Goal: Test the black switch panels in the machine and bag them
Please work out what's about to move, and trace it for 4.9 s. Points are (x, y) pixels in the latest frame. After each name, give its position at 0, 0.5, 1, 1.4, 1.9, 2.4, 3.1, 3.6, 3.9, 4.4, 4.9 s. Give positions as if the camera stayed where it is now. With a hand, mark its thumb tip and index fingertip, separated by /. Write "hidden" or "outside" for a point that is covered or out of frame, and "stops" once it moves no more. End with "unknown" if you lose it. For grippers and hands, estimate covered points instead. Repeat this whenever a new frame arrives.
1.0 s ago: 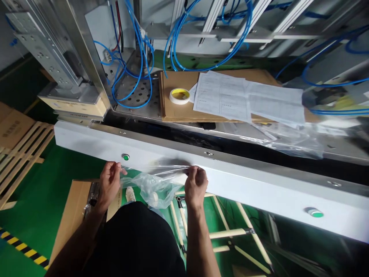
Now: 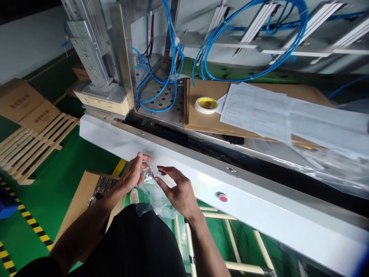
clear plastic bag: (151, 177) (154, 182) (161, 185) (158, 183) (161, 182) (160, 180) (160, 179) (160, 177) (163, 176) (173, 170) (186, 159)
left hand: (143, 151)/(152, 161) (154, 183)/(152, 171) (156, 179)/(155, 180) (157, 175)/(161, 179) (151, 176)/(155, 182) (149, 177)/(150, 179) (149, 176)/(148, 179) (147, 166)/(148, 170) (146, 163)/(150, 164) (148, 152)/(150, 150) (160, 136)/(159, 136)
right hand: (158, 177)/(157, 169) (158, 180)/(158, 173) (170, 172)/(166, 177) (161, 177)/(159, 174) (173, 176)/(172, 180) (171, 172)/(170, 164) (179, 174)/(171, 172) (174, 170)/(172, 176) (182, 173)/(172, 166) (199, 161)/(196, 166) (213, 158)/(215, 152)

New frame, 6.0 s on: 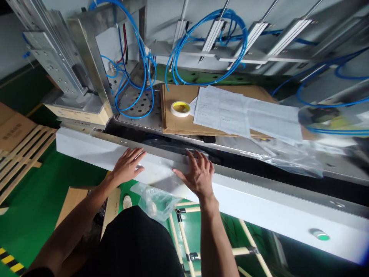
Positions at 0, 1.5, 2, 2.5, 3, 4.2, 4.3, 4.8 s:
clear plastic bag: (166, 158) hidden hidden hidden (178, 159) stops
black switch panel: hidden (75, 103) (76, 101) (64, 120) (128, 160) (176, 165) (176, 165) (170, 163)
left hand: (142, 167)/(146, 154) (114, 195)/(117, 187) unknown
right hand: (174, 167)/(186, 151) (116, 137)/(116, 133) (84, 104)/(87, 98) (82, 129)/(80, 120) (134, 178)/(133, 173) (169, 181)/(166, 173) (169, 181)/(166, 173) (170, 177)/(168, 173)

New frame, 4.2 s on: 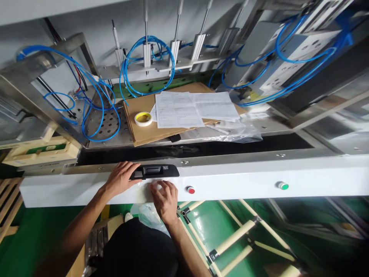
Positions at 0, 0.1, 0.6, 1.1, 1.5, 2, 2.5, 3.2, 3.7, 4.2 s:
clear plastic bag: (161, 163) (161, 163) (161, 163) (161, 163) (153, 174) (154, 170) (156, 166) (157, 162) (162, 162) (164, 167)
black switch panel: (154, 172) (154, 171) (149, 171) (150, 171) (147, 170) (149, 169) (150, 171) (154, 175) (144, 172) (152, 177)
left hand: (140, 178)/(140, 165) (141, 178)/(141, 166) (115, 180)/(108, 172) (123, 183)/(125, 184) (122, 178)/(122, 179) (121, 175)/(121, 176) (120, 173)/(122, 175) (134, 180)/(141, 172) (137, 180)/(138, 165) (135, 182)/(139, 167)
right hand: (154, 189)/(149, 182) (154, 189)/(149, 183) (153, 185)/(150, 182) (156, 183)/(155, 175) (169, 177)/(167, 175) (187, 168)/(187, 165) (141, 179)/(138, 166) (142, 183)/(140, 172) (146, 167)/(142, 164) (168, 182)/(165, 180)

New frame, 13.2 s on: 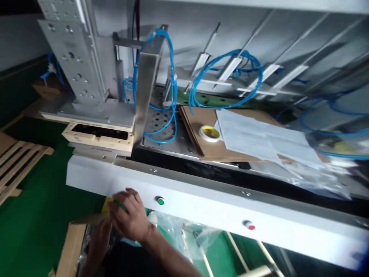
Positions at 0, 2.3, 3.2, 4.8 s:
crumpled bundle of clear plastic bags: (172, 231) (184, 245) (211, 270) (194, 253)
left hand: (111, 220)/(112, 218) (169, 246)/(169, 249) (179, 251)/(173, 248) outside
right hand: (111, 211)/(104, 200) (167, 223)/(168, 222) unknown

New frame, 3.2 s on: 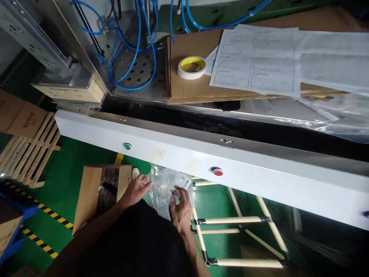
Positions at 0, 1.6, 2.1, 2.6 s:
crumpled bundle of clear plastic bags: (166, 191) (158, 181) (157, 186) (155, 186)
left hand: (151, 181)/(148, 180) (151, 200)/(156, 205) (144, 197)/(151, 207) (136, 182)/(136, 187)

